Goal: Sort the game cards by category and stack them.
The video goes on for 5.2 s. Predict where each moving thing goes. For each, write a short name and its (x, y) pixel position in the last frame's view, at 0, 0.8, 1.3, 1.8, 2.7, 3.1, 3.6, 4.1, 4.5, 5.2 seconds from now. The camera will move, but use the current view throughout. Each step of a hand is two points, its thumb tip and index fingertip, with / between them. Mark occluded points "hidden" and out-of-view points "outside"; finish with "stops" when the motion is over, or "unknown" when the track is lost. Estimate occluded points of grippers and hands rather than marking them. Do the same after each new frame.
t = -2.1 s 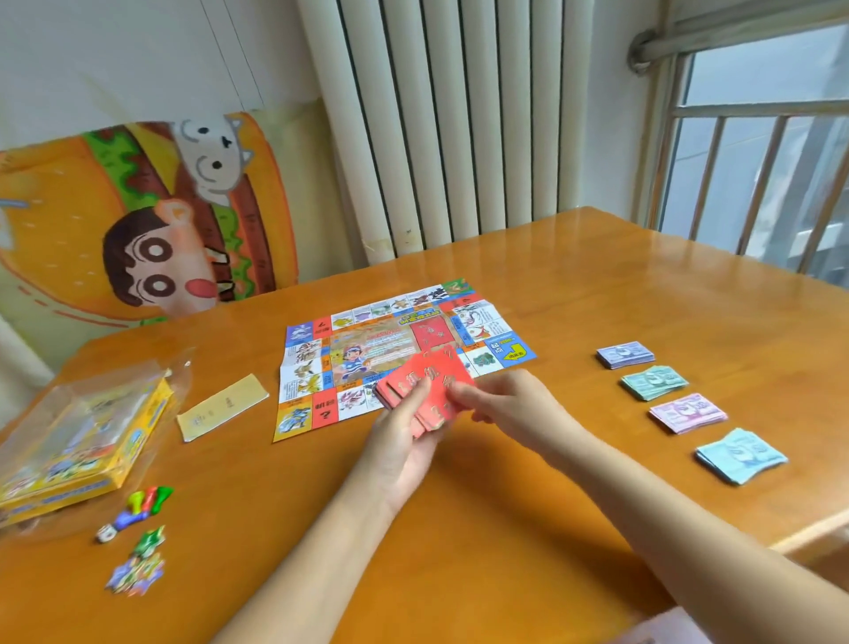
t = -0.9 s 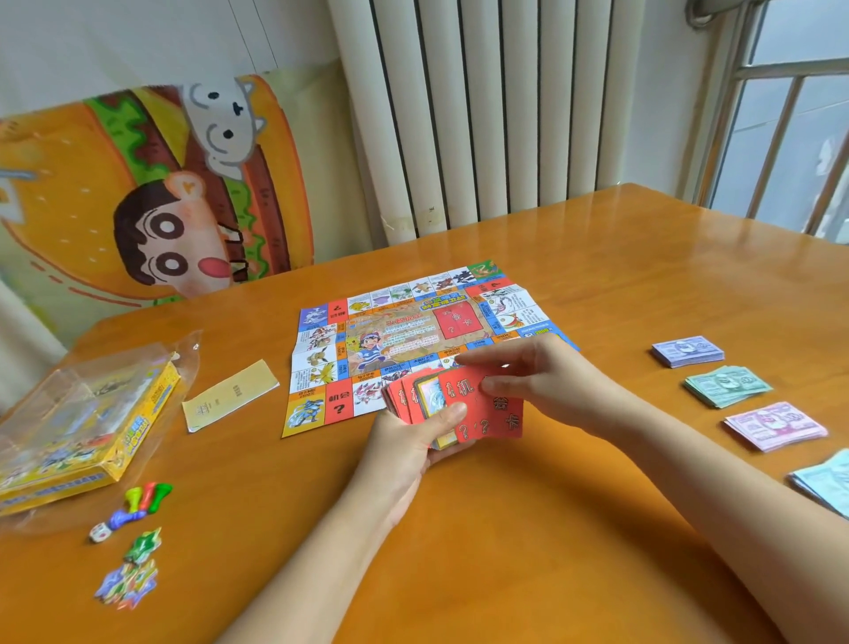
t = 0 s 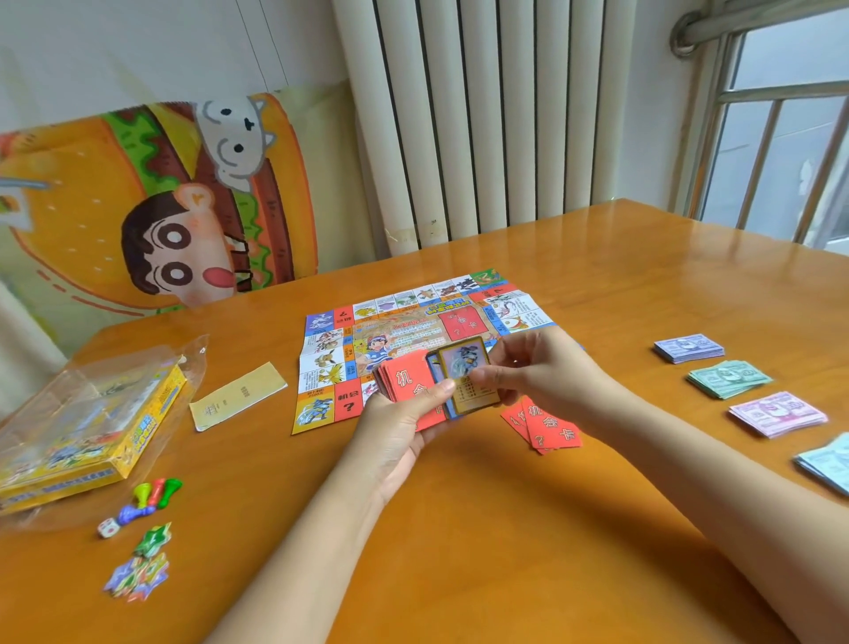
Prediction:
mixed deck of game cards: (409, 385) (416, 387) (398, 383) (427, 388) (404, 378) (409, 404) (409, 399) (430, 384) (424, 374) (437, 406)
yellow and blue character cards: (466, 376) (512, 343) (504, 362) (515, 363) (472, 397) (476, 471) stops
red chance cards: hidden hidden hidden hidden hidden hidden hidden hidden (493, 365) (496, 425)
left hand: (455, 388)/(447, 369) (472, 414)/(460, 387) (459, 391)/(444, 372) (468, 415)/(460, 406) (446, 389)/(435, 374) (448, 430)/(434, 423) (445, 407)/(422, 430) (435, 369)/(450, 367) (453, 378)/(456, 360) (478, 449)/(475, 412)
right hand: (468, 378)/(489, 383) (489, 351)/(497, 351) (481, 360)/(468, 355) (490, 369)/(481, 361) (460, 387)/(466, 390) (515, 402)/(565, 384) (519, 443)/(498, 403) (470, 363)/(476, 360) (474, 369)/(478, 361) (495, 424)/(496, 398)

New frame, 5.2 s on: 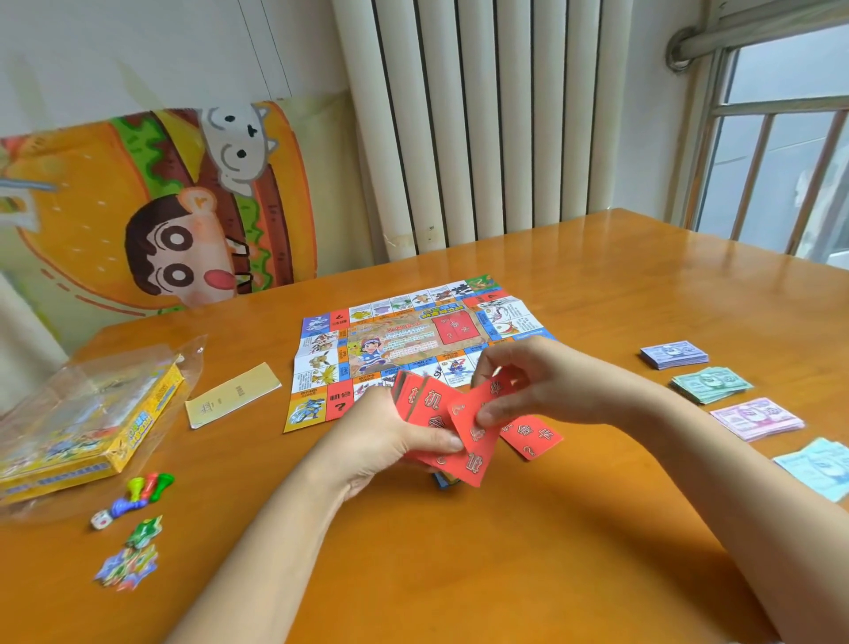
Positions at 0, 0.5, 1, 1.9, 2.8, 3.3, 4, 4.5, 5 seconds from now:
mixed deck of game cards: (422, 405) (399, 374) (397, 376) (400, 378) (408, 397) (396, 383) (391, 388) (386, 385) (366, 382)
red chance cards: (475, 422) (484, 338) (457, 375) (468, 371) (515, 428) (529, 432) stops
yellow character cards: hidden hidden hidden (410, 374) (426, 399) (444, 396) (457, 397) (451, 387) (446, 448)
left hand: (461, 448)/(460, 412) (414, 376)/(421, 361) (440, 388)/(429, 367) (447, 387)/(435, 369) (426, 385)/(434, 377) (439, 394)/(434, 374) (422, 402)/(423, 381) (419, 405)/(415, 379) (391, 391)/(378, 373)
right hand: (477, 423)/(479, 398) (489, 349)/(480, 339) (448, 387)/(445, 352) (464, 378)/(451, 363) (499, 443)/(481, 404) (457, 361)/(461, 374) (460, 391)/(443, 363) (458, 371)/(463, 380) (446, 421)/(443, 408)

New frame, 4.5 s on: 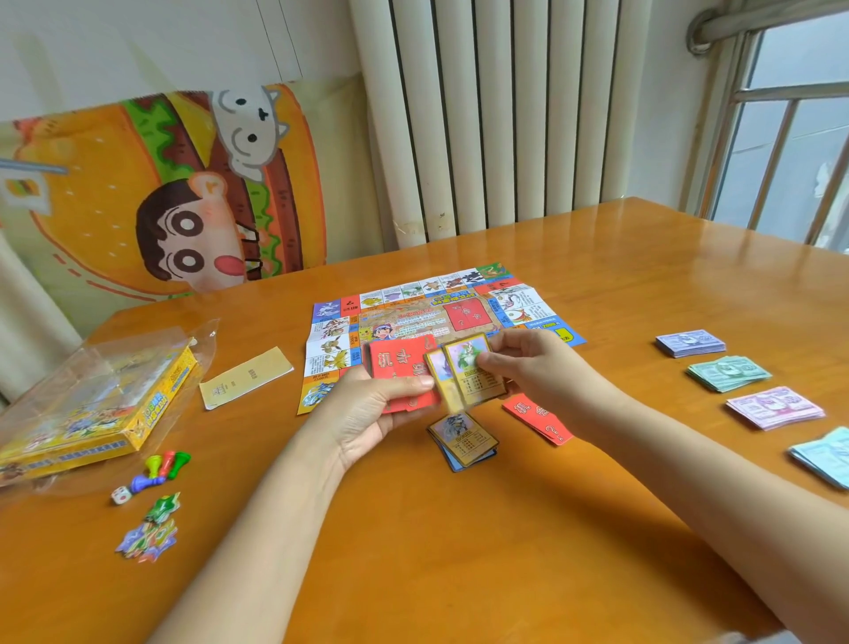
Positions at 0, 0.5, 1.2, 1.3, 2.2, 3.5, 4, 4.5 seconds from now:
mixed deck of game cards: (401, 369) (380, 366) (421, 364) (418, 363) (429, 369) (426, 365) (407, 357) (395, 355)
yellow character cards: (467, 372) (460, 432) (471, 437) stops
red chance cards: hidden hidden (477, 337) (484, 328) (491, 356) (497, 347) (488, 352) (511, 360)
left hand: (434, 389)/(430, 364) (406, 376)/(392, 357) (437, 366)/(449, 345) (432, 364)/(448, 343) (447, 347)/(458, 348) (465, 366)/(461, 339) (453, 357)/(442, 336) (448, 357)/(435, 344)
right hand: (474, 356)/(479, 365) (460, 405)/(458, 393) (479, 340)/(490, 350) (486, 333)/(498, 331) (478, 361)/(485, 346) (490, 346)/(480, 322) (480, 355)/(476, 338) (510, 361)/(485, 322)

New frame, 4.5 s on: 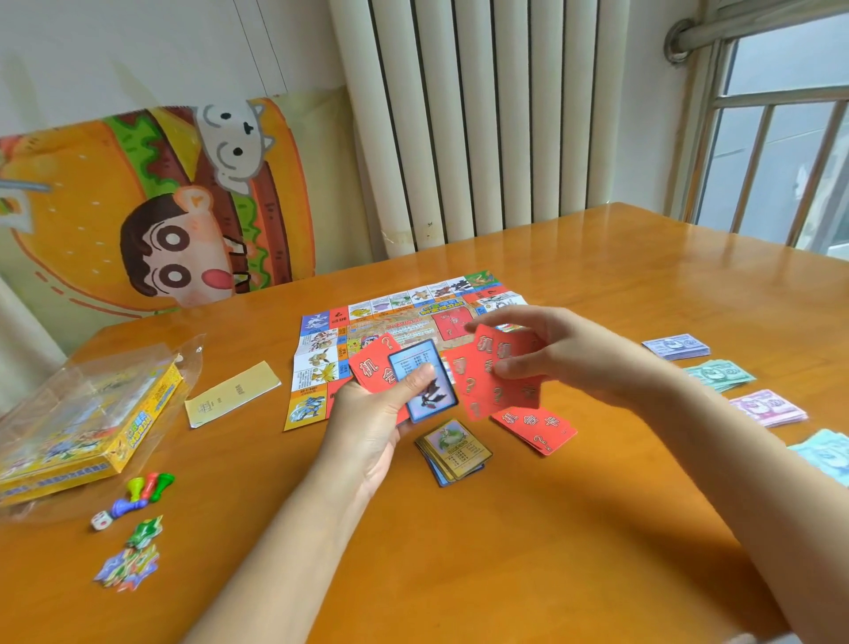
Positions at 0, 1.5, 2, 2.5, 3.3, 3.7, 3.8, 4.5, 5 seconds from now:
mixed deck of game cards: (379, 369) (394, 385) (413, 386) (391, 366) (375, 403) (385, 397) (404, 397) (413, 392) (415, 399)
red chance cards: (495, 372) (522, 415) (538, 417) (538, 417) (538, 417) (538, 417) (538, 417) (538, 417) hidden
blue character card: (423, 380) (434, 402) (458, 388) (461, 402) (464, 416) (453, 455) stops
red chance cards: hidden hidden hidden hidden hidden hidden (438, 386) (469, 370) (538, 407)
left hand: (433, 370)/(420, 356) (446, 390)/(439, 381) (463, 407)/(456, 388) (432, 380)/(422, 369) (387, 393)/(396, 399) (403, 395)/(399, 389) (437, 385)/(432, 380) (432, 383)/(440, 370) (423, 390)/(438, 374)
right hand: (495, 372)/(469, 334) (508, 423)/(497, 397) (467, 371)/(456, 342) (460, 393)/(457, 381) (469, 405)/(450, 380) (435, 416)/(444, 403) (430, 392)/(441, 401) (465, 382)/(461, 379) (527, 410)/(520, 367)

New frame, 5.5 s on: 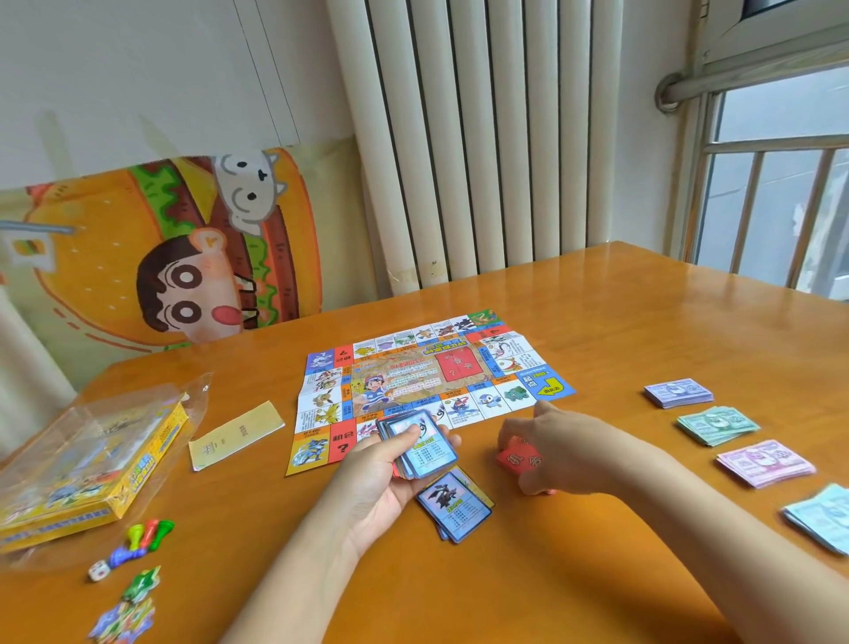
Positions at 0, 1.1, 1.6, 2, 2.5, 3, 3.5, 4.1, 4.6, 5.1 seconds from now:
mixed deck of game cards: (418, 444) (418, 443) (404, 435) (373, 430) (415, 464) (407, 460) (398, 439) (411, 438) (417, 435) (390, 428)
red chance cards: (523, 459) (531, 478) stops
blue and yellow character cards: hidden (457, 414) (461, 428) (468, 419) (483, 496) (480, 489) (487, 454) (447, 410) (475, 412) (477, 411)
left hand: (426, 431)/(439, 419) (430, 423)/(445, 415) (436, 436)/(437, 414) (430, 424)/(403, 412) (461, 473)/(447, 456) (437, 478)/(432, 443) (409, 425)/(420, 418) (431, 417)/(439, 401) (443, 426)/(447, 406) (429, 419)/(420, 398)
right hand: (525, 484)/(495, 444) (453, 432)/(476, 434) (459, 448)/(456, 427) (468, 421)/(454, 415) (470, 496)/(444, 454) (471, 492)/(467, 445) (476, 446)/(458, 422) (439, 425)/(448, 413) (460, 413)/(463, 403) (462, 411)/(454, 398)

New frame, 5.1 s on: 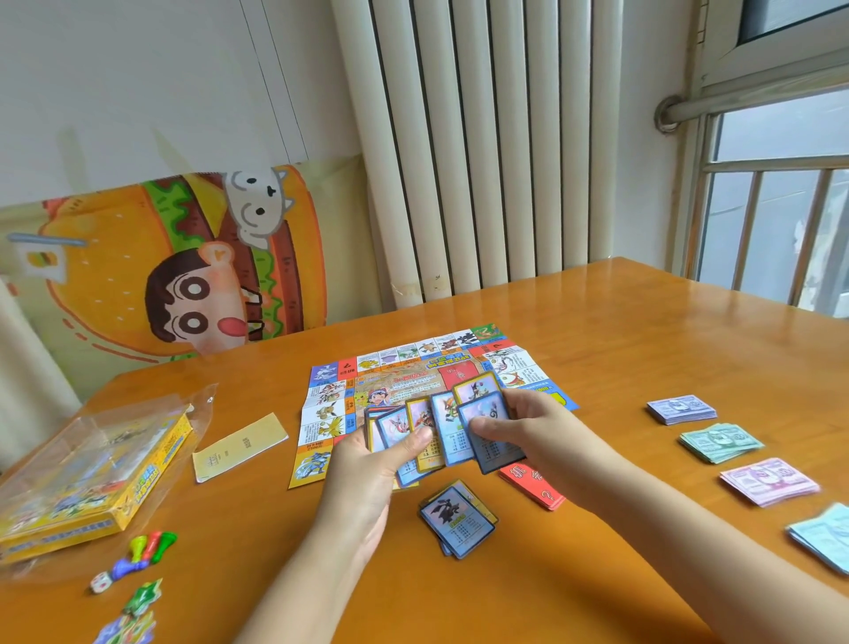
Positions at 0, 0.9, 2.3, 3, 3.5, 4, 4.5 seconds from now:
mixed deck of game cards: (394, 441) (405, 439) (363, 447) (436, 471) (429, 456) (424, 454) (407, 448)
blue and yellow character cards: (480, 425) (472, 427) (440, 502) (465, 519) stops
red chance card: hidden hidden (388, 430) (491, 420) (531, 488) stops
yellow character card: hidden (413, 440) (363, 450) (436, 473) (435, 458) (461, 447) (465, 448)
left hand: (433, 432)/(424, 411) (438, 447)/(431, 424) (398, 441)/(379, 425) (449, 462)/(465, 449) (437, 450)/(454, 434) (444, 443)/(455, 433) (443, 450)/(437, 429)
right hand: (466, 425)/(457, 412) (461, 424)/(456, 412) (423, 517)/(428, 470) (488, 405)/(501, 429) (525, 450)/(538, 447) (458, 442)/(482, 443) (449, 460)/(451, 455)

